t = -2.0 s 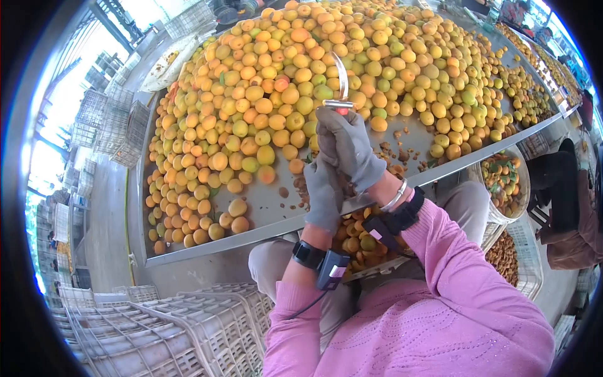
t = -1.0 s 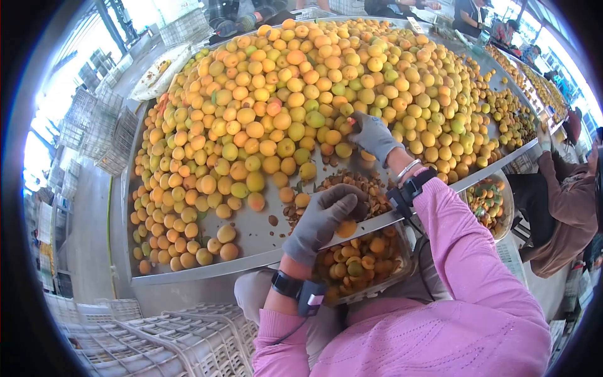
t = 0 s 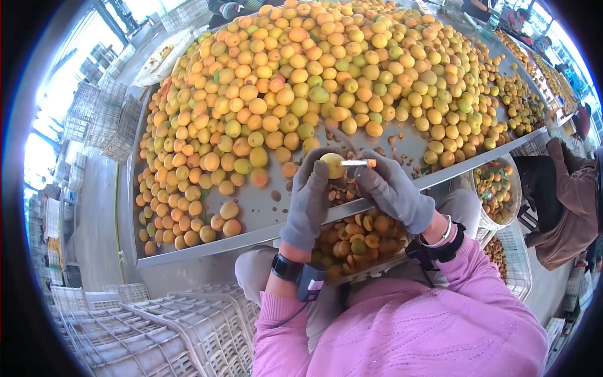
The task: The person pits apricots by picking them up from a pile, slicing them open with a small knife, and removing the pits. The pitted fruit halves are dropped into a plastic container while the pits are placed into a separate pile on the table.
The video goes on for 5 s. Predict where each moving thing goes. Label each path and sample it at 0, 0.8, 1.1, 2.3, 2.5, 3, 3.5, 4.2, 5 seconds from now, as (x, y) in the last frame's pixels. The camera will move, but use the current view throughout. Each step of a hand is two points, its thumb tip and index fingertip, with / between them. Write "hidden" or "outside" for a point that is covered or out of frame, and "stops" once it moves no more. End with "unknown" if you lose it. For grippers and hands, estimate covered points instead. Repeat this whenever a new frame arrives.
small curved knife with red handle: (359, 162) (352, 162) (351, 178) (362, 198) (364, 195) (369, 201) (379, 193) (360, 162) (395, 157)
pale yellow apricot: (332, 166) (326, 170) (324, 168) (333, 185) (340, 179) (339, 183) (345, 193) (363, 197) (381, 201)
left hand: (320, 162)/(337, 153) (318, 156)/(322, 162) (301, 160)/(331, 163) (348, 204)/(344, 178) (333, 185)/(351, 172) (337, 189)/(350, 169) (356, 193)/(357, 184) (338, 175)/(356, 183) (376, 204)/(378, 193)
right hand: (363, 168)/(355, 175) (348, 170)/(360, 166) (351, 190)/(355, 185) (354, 210)/(352, 207) (356, 201)/(351, 203) (361, 210)/(355, 220) (369, 210)/(372, 219) (355, 167)/(360, 170) (373, 182)/(373, 172)

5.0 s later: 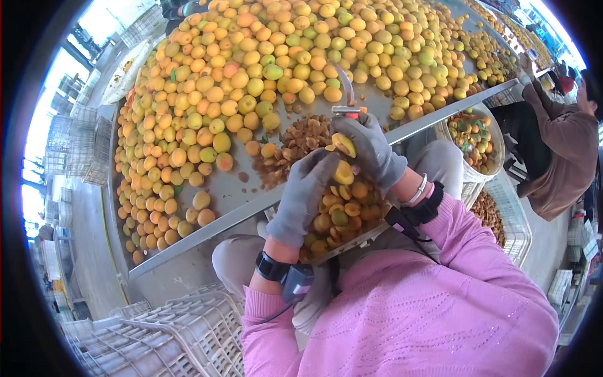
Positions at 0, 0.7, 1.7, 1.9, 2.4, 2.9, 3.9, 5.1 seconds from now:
small curved knife with red handle: (350, 109) (338, 75) (294, 82) (304, 63) (420, 88) (475, 122) (465, 123) (443, 121)
pale yellow apricot: (343, 157) (307, 160) hidden hidden hidden hidden hidden hidden
left hand: (337, 160)/(339, 150) (303, 152)/(305, 141) (259, 129)/(274, 141) (262, 128)/(274, 129) (261, 134)/(263, 137) (359, 201)/(358, 192) (307, 193)/(292, 174) (360, 172)/(352, 158)
right hand: (331, 140)/(329, 129) (309, 90)/(306, 104) (275, 83)/(279, 96) (284, 67)/(288, 83) (402, 92)/(398, 104) (464, 119)/(454, 131) (454, 120)/(444, 130) (429, 120)/(424, 133)

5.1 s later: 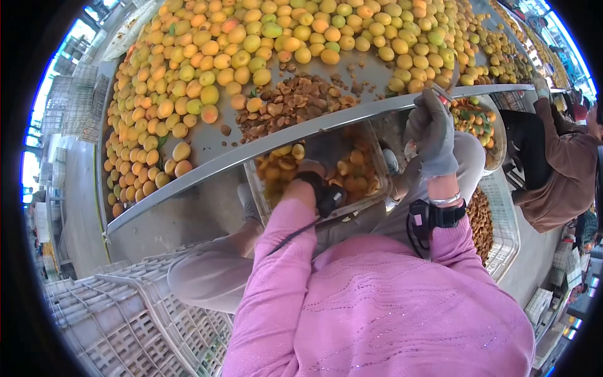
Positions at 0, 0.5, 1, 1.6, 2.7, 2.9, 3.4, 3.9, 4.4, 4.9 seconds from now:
small curved knife with red handle: (443, 94) (444, 99) (445, 101) (349, 49) (304, 31) (308, 38) (309, 44) (306, 58) (303, 63) (298, 77)
orange apricot: hidden hidden hidden hidden (285, 54) (288, 58) (270, 52) (279, 62) (265, 58) (268, 56)
left hand: (349, 140)/(343, 126) (323, 220)/(329, 197) (310, 148)/(311, 130) (336, 129)/(340, 123) (288, 66)/(281, 41) (288, 71)/(280, 38) (257, 50)/(275, 40) (266, 56)/(284, 51) (257, 53)/(269, 51) (252, 55)/(274, 46)
right hand: (428, 91)/(421, 104) (428, 96)/(423, 107) (429, 97)/(425, 111) (341, 61)/(345, 56) (293, 32)/(301, 62) (295, 48)/(290, 54) (301, 53)/(299, 57) (295, 61)/(299, 71) (300, 72)/(308, 70) (290, 84)/(293, 79)

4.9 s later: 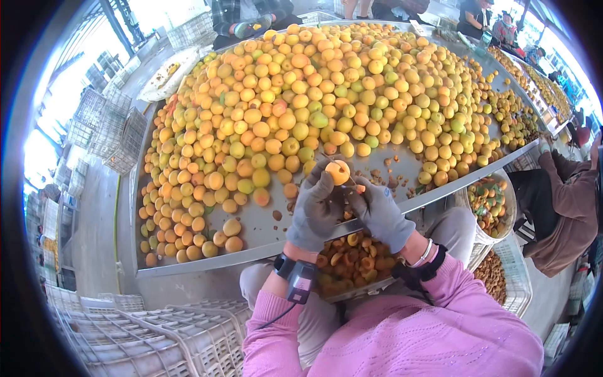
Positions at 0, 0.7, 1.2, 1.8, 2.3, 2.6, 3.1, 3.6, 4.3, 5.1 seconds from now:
small curved knife with red handle: (356, 188) (370, 199) (375, 197) (388, 171) (370, 165) (354, 193) (383, 166) (387, 183) (376, 143) (358, 170)
orange apricot: (337, 172) (349, 185) (352, 178) (341, 189) (347, 192) (350, 193) (355, 196) (377, 209) hidden hidden
left hand: (325, 171)/(341, 160) (342, 186)/(350, 172) (348, 184)/(350, 164) (350, 203)/(349, 183) (361, 188)/(359, 175) (337, 185)/(357, 187) (335, 195)/(346, 185) (326, 178)/(325, 185) (349, 206)/(358, 208) (332, 180)/(333, 164)
right hand: (350, 194)/(350, 188) (361, 209)/(358, 200) (366, 207)/(362, 205) (373, 194)/(371, 195) (362, 171)/(358, 176) (349, 193)/(355, 183) (366, 192)/(365, 172) (372, 199)/(371, 196) (367, 159)/(375, 154) (351, 186)/(348, 177)

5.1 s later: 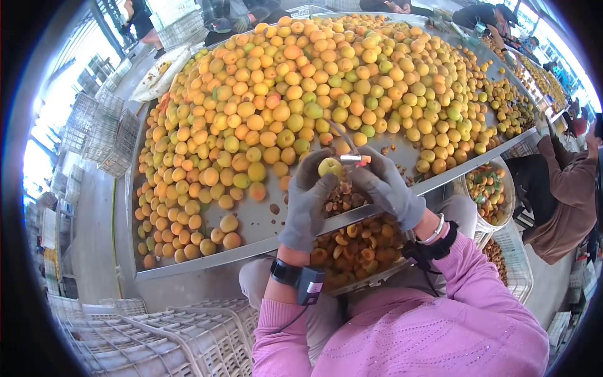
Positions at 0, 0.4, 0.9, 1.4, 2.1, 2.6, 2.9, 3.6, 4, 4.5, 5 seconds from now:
small curved knife with red handle: (356, 158) (356, 175) (355, 180) (353, 187) (352, 204) (361, 206) (363, 199) (368, 206) (373, 205) (375, 212) (370, 159)
yellow-green apricot: (330, 169) (333, 179) (333, 184) (319, 173) (323, 192) (332, 198) (345, 184) (343, 190) (341, 196) (345, 208) (358, 188)
left hand: (330, 170)/(330, 154) (343, 187)/(340, 167) (343, 189)/(340, 173) (307, 174)/(324, 163) (336, 203)/(333, 180) (338, 204)/(337, 181) (344, 189)/(349, 176) (343, 188)/(348, 176) (352, 204)/(349, 184) (355, 217)/(354, 196) (365, 199)/(353, 177)
right hand: (350, 175)/(346, 166) (354, 183)/(349, 182) (349, 189)/(354, 190) (353, 198)/(358, 193) (350, 214)/(352, 210) (358, 216)/(361, 215) (359, 206)/(356, 211) (360, 212)/(357, 213) (367, 215)/(369, 217) (371, 223)/(367, 225) (364, 169)/(356, 168)

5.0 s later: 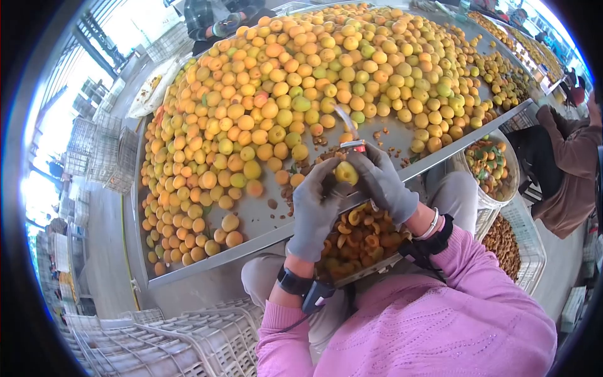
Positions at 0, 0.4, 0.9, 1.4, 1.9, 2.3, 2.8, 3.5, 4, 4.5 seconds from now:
small curved knife with red handle: (354, 143) (345, 155) (369, 137) (375, 156) (350, 113) (318, 122) (354, 92) (376, 112) (328, 116) (343, 102)
yellow-green apricot: (346, 173) (350, 174) (356, 175) (361, 186) (335, 190) (330, 197) (319, 174) (331, 180) (327, 190) (324, 170)
left hand: (353, 183)/(339, 163) (330, 170)/(340, 168) (338, 179)/(353, 186) (370, 186)/(365, 179) (337, 176)/(337, 168) (344, 190)/(329, 167) (322, 171)/(326, 159) (324, 162)/(333, 159) (322, 168)/(327, 162) (336, 165)/(339, 156)
right hand: (348, 153)/(342, 153) (334, 163)/(342, 167) (349, 176)/(351, 160) (359, 164)/(356, 164) (324, 118)/(325, 133) (301, 134)/(312, 151) (337, 96)/(340, 115) (355, 118)/(358, 138) (308, 126)/(318, 144) (327, 108)/(337, 128)

